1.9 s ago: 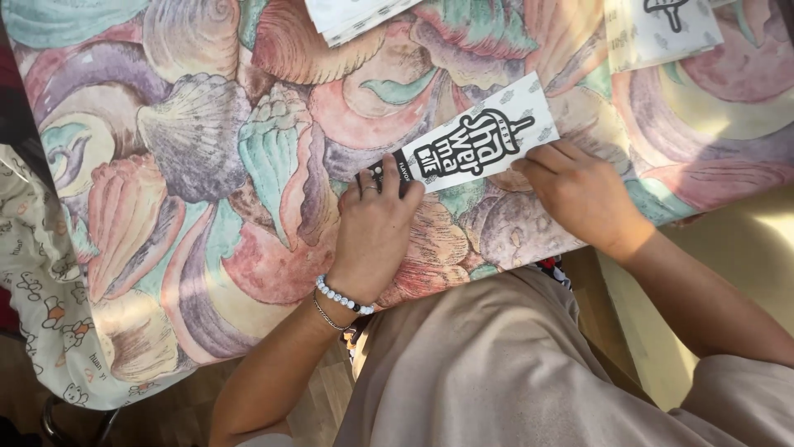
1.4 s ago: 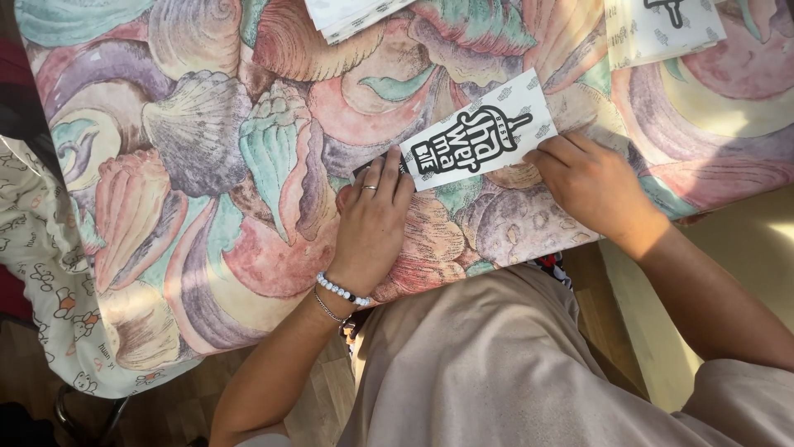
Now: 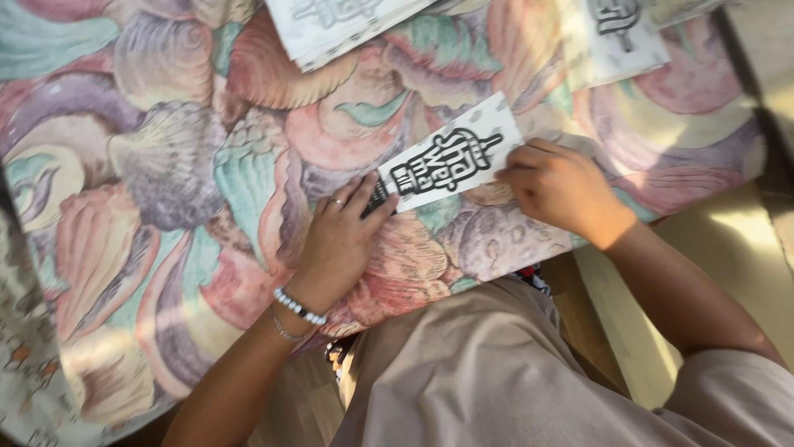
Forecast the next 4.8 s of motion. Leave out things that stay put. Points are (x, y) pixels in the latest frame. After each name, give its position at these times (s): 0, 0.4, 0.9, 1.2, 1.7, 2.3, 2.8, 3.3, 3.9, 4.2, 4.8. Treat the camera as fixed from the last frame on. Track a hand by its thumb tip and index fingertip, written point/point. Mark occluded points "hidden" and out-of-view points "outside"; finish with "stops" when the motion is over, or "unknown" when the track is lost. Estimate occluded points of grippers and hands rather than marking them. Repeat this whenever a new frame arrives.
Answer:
folded shawarma paper wrapper: (442, 164) (454, 154) (439, 164) (432, 168) (445, 161) (441, 133) (564, 83) outside stops
shawarma paper wrapper sheet: (337, 15) (337, 15) (337, 15) (337, 15) (337, 15) (337, 15) (337, 15) (337, 15) (337, 15) (337, 15) outside
left hand: (376, 222)/(397, 197) (372, 223)/(395, 195) (378, 205)/(383, 177) (385, 201)/(375, 170) (402, 153)/(404, 152) (385, 121)/(393, 119) (363, 102)/(367, 109) (337, 60)/(306, 23) (337, 70)/(321, 40) (319, 58)/(318, 45) (302, 41)/(298, 36)
right hand: (511, 183)/(512, 181) (416, 178)/(393, 165) (489, 123)/(471, 120) (481, 119)/(474, 123) (447, 142)/(463, 138) (459, 115)/(466, 108) (615, 26)/(593, 45) outside outside outside (313, 40)/(301, 16)

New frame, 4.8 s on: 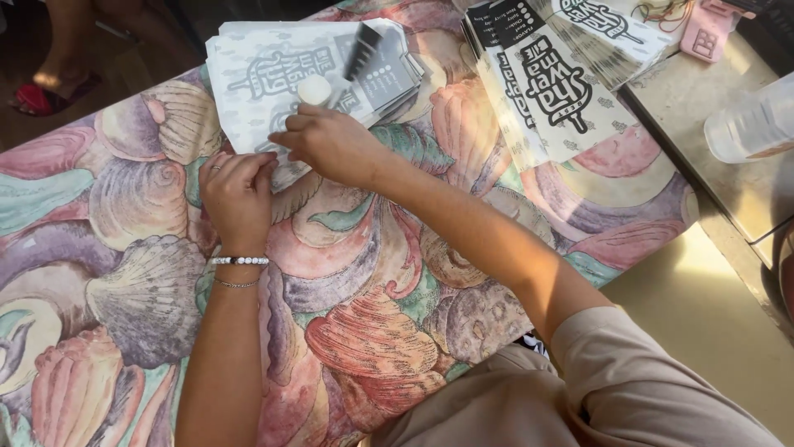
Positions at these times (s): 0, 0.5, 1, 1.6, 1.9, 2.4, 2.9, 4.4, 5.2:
shawarma paper wrapper sheet: (298, 82) (291, 85) (294, 83) (301, 80) (301, 79) (303, 83) (303, 79) (268, 77) (307, 181)
left hand: (278, 160)/(273, 156) (270, 158)/(229, 136) (271, 175)/(268, 164) (276, 176)/(267, 156) (275, 173)/(273, 166) (269, 162)/(269, 152) (273, 154)/(259, 148) (189, 125)/(181, 116) (258, 258)/(253, 255)
right hand: (288, 161)/(274, 143) (301, 115)/(302, 107) (300, 135)/(286, 122) (306, 136)/(283, 136) (295, 160)/(293, 152) (289, 160)/(285, 154) (287, 139)/(292, 134) (301, 130)/(301, 105) (362, 166)/(363, 123)

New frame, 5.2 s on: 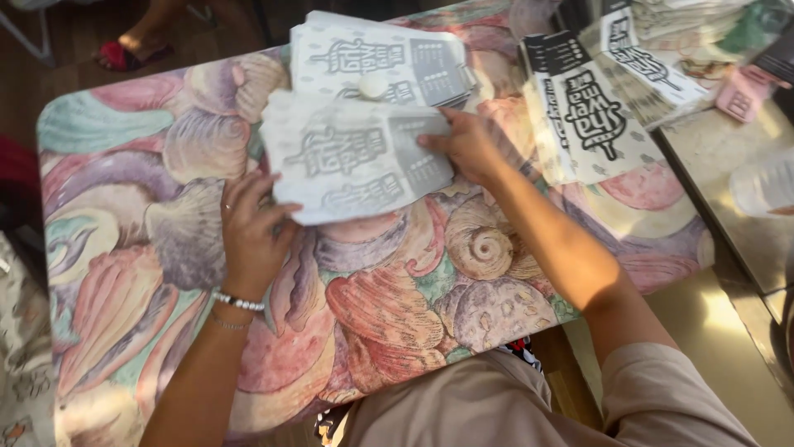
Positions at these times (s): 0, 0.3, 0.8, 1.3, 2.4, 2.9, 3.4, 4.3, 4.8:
shawarma paper wrapper sheet: (354, 159) (379, 149) (367, 158) (366, 153) (373, 151) (370, 160) (367, 162) (409, 279) (404, 260)
left hand: (301, 211)/(298, 207) (264, 188)/(248, 162) (334, 189)/(305, 144) (306, 178)/(303, 170) (298, 190)/(291, 168) (294, 190)/(295, 181) (297, 194)/(297, 180) (289, 273)/(282, 246) (331, 213)/(335, 212)
right hand: (408, 150)/(416, 114) (431, 139)/(441, 105) (445, 156)/(437, 85) (449, 140)/(468, 90) (442, 157)/(478, 103) (442, 167)/(464, 110) (429, 155)/(446, 103) (391, 209)/(392, 205) (385, 204)/(387, 202)

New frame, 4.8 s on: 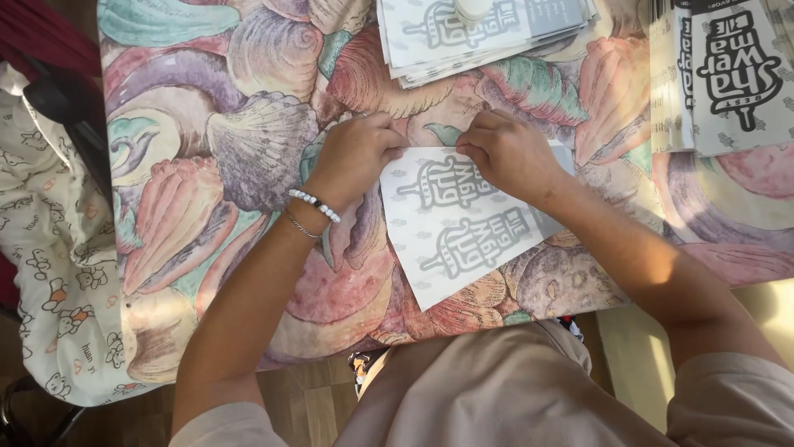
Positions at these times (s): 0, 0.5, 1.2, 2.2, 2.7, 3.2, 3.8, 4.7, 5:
left hand: (400, 151)/(404, 150) (395, 151)/(398, 154) (393, 157)/(403, 159) (383, 157)/(402, 154) (408, 185)/(421, 153) (418, 184)/(435, 142) (424, 176)/(452, 154) (420, 176)/(449, 153) (428, 173)/(451, 153)
right hand: (462, 149)/(464, 146) (471, 148)/(469, 148) (476, 154)/(451, 155) (468, 152)/(432, 157) (551, 136)/(478, 145) (555, 148)/(510, 139) (545, 156)/(481, 148) (570, 150)/(561, 160) (558, 133)/(541, 132)

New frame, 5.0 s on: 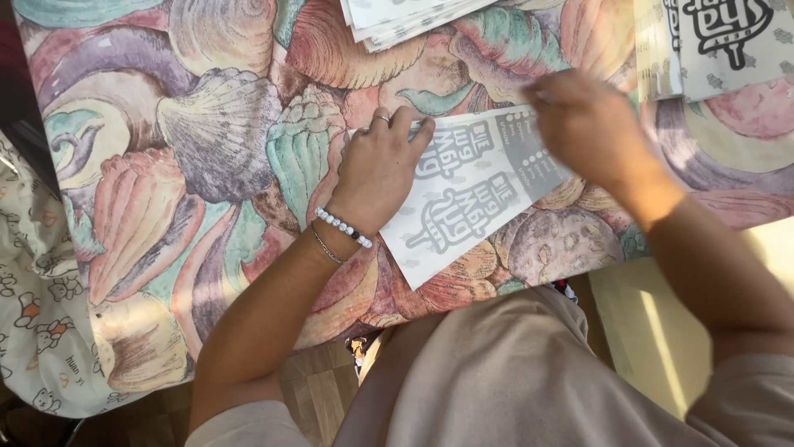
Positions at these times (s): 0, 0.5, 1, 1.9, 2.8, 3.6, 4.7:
shawarma paper wrapper sheet: (462, 186) (454, 188) (452, 188) (450, 189) (450, 188) (456, 189) (492, 79)
left hand: (404, 147)/(427, 122) (385, 157)/(401, 127) (379, 159)/(391, 128) (380, 160)/(396, 128) (393, 153)/(419, 125) (470, 140)/(465, 118) (431, 158)/(424, 121)
right hand: (538, 90)/(521, 91) (538, 118)/(542, 118) (454, 134)/(455, 134) (500, 125)/(501, 130) (513, 129)/(515, 129) (534, 130)/(536, 132) (543, 88)/(554, 90)

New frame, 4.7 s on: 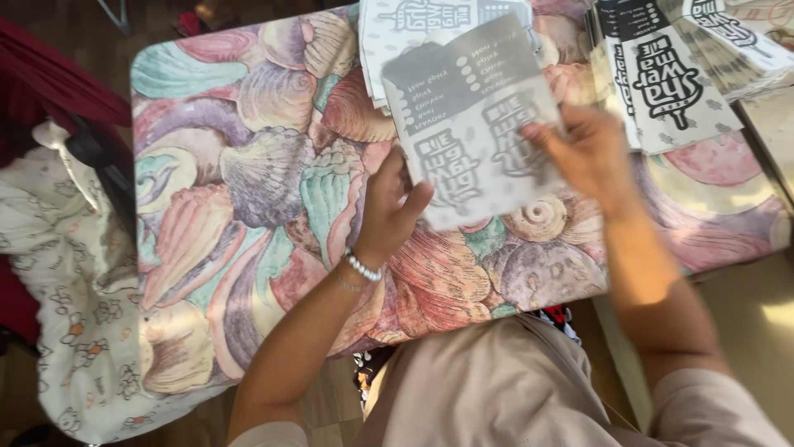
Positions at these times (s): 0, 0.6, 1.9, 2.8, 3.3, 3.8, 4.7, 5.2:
shawarma paper wrapper sheet: (474, 130) (487, 193) (502, 190) (495, 200) stops
left hand: (429, 186)/(425, 162) (405, 194)/(401, 182) (416, 247)/(422, 241) (416, 239)/(420, 231) (411, 242)/(419, 239) (413, 242)/(420, 239) (414, 249)/(427, 226) (412, 244)/(439, 225)
right hand: (513, 137)/(523, 139) (467, 160)/(466, 151) (474, 262)/(469, 255) (454, 239)/(450, 237) (459, 238)/(458, 236) (460, 234)/(459, 235) (490, 233)/(483, 231) (520, 228)/(515, 220)

